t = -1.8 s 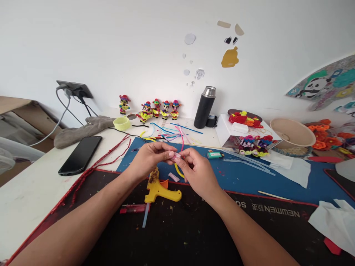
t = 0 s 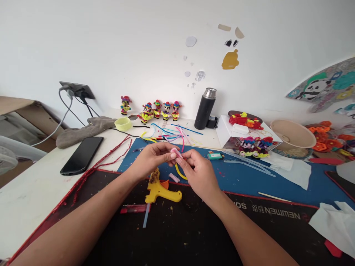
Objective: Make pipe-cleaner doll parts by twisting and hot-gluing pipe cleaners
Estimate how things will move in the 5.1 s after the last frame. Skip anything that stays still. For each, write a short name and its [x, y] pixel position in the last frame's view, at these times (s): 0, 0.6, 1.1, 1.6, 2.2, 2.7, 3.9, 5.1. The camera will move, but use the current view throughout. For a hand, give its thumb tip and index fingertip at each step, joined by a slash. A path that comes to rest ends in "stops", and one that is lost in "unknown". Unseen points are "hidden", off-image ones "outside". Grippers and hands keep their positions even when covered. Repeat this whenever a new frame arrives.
pink pipe-cleaner doll part: [176, 153] [176, 153] [175, 154] [171, 150] [174, 156] [173, 158] [174, 160] [174, 162]
left hand: [179, 155]/[179, 153] [179, 155]/[177, 157] [181, 156]/[176, 159] [174, 148]/[172, 155] [177, 154]/[175, 160] [175, 153]/[173, 162] [176, 155]/[173, 166] [178, 156]/[172, 169]
right hand: [177, 157]/[179, 162] [176, 159]/[179, 164] [175, 160]/[178, 165] [173, 163]/[175, 164] [173, 162]/[175, 166] [171, 165]/[174, 156] stops

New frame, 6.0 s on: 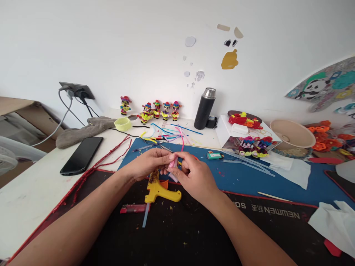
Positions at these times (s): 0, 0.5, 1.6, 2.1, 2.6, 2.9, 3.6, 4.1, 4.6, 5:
left hand: [178, 155]/[171, 168] [177, 152]/[174, 163] [182, 161]/[177, 161] [178, 157]/[176, 154] [179, 157]/[173, 161] [177, 157]/[172, 161] [168, 144]/[162, 152] [168, 145]/[158, 154] [172, 147]/[172, 148] [180, 166]/[176, 160]
right hand: [171, 167]/[173, 155] [176, 157]/[175, 155] [179, 153]/[179, 159] [178, 153]/[180, 160] [176, 156]/[178, 162] [175, 157]/[178, 163] [178, 153]/[180, 162] [177, 154]/[178, 163] stops

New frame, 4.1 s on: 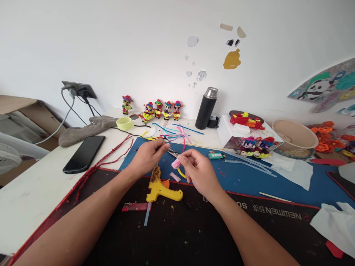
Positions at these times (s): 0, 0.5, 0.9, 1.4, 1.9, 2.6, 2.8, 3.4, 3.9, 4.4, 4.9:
pink pipe-cleaner doll part: [176, 163] [176, 163] [176, 164] [178, 162] [180, 160] [179, 163] [179, 163] [178, 161] [178, 161] [166, 142] [165, 141]
left hand: [169, 145]/[159, 154] [174, 147]/[174, 147] [182, 165]/[177, 160] [182, 162]/[176, 158] [179, 163]/[178, 158] [182, 161]/[177, 161] [183, 162]/[176, 162] [181, 160]/[177, 157] [181, 162]/[178, 158] [168, 141]/[169, 138] [167, 139]/[168, 137]
right hand: [179, 154]/[180, 162] [179, 154]/[180, 162] [178, 156]/[180, 162] [179, 153]/[180, 161] [184, 148]/[185, 160] [181, 152]/[184, 162] [180, 152]/[183, 162] [181, 152]/[181, 161] [181, 152]/[181, 161] [169, 167]/[172, 168] [153, 207]/[165, 185]

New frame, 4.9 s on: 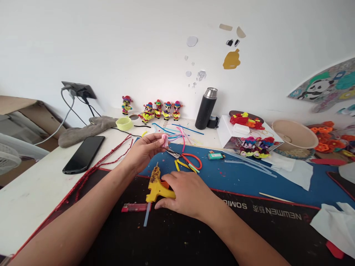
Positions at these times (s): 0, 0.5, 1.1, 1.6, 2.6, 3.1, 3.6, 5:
pink pipe-cleaner doll part: [165, 141] [158, 135] [161, 137] [165, 141] [167, 143] stops
yellow hot glue gun: [158, 188] [158, 183] [190, 144] [195, 149] [193, 152] stops
left hand: [166, 140]/[167, 137] [160, 132]/[160, 131] [163, 136]/[162, 134] [167, 139]/[166, 139] [170, 143]/[169, 139] stops
right hand: [153, 207]/[165, 185] [160, 192]/[165, 186] [193, 144]/[183, 150] [188, 148]/[185, 155] [185, 149]/[183, 164] [186, 149]/[184, 165] stops

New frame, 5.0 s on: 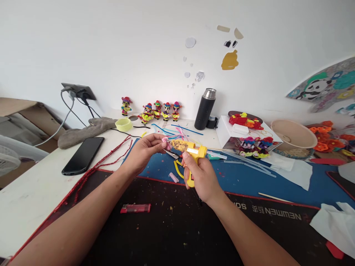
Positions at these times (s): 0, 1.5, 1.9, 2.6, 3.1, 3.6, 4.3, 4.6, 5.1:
left hand: [168, 143]/[167, 140] [168, 143]/[167, 140] [168, 143]/[167, 139] [168, 143]/[167, 138] [168, 143]/[166, 138] [166, 141]/[165, 136] [167, 141]/[165, 137] [165, 140]/[164, 135] [165, 139]/[163, 134]

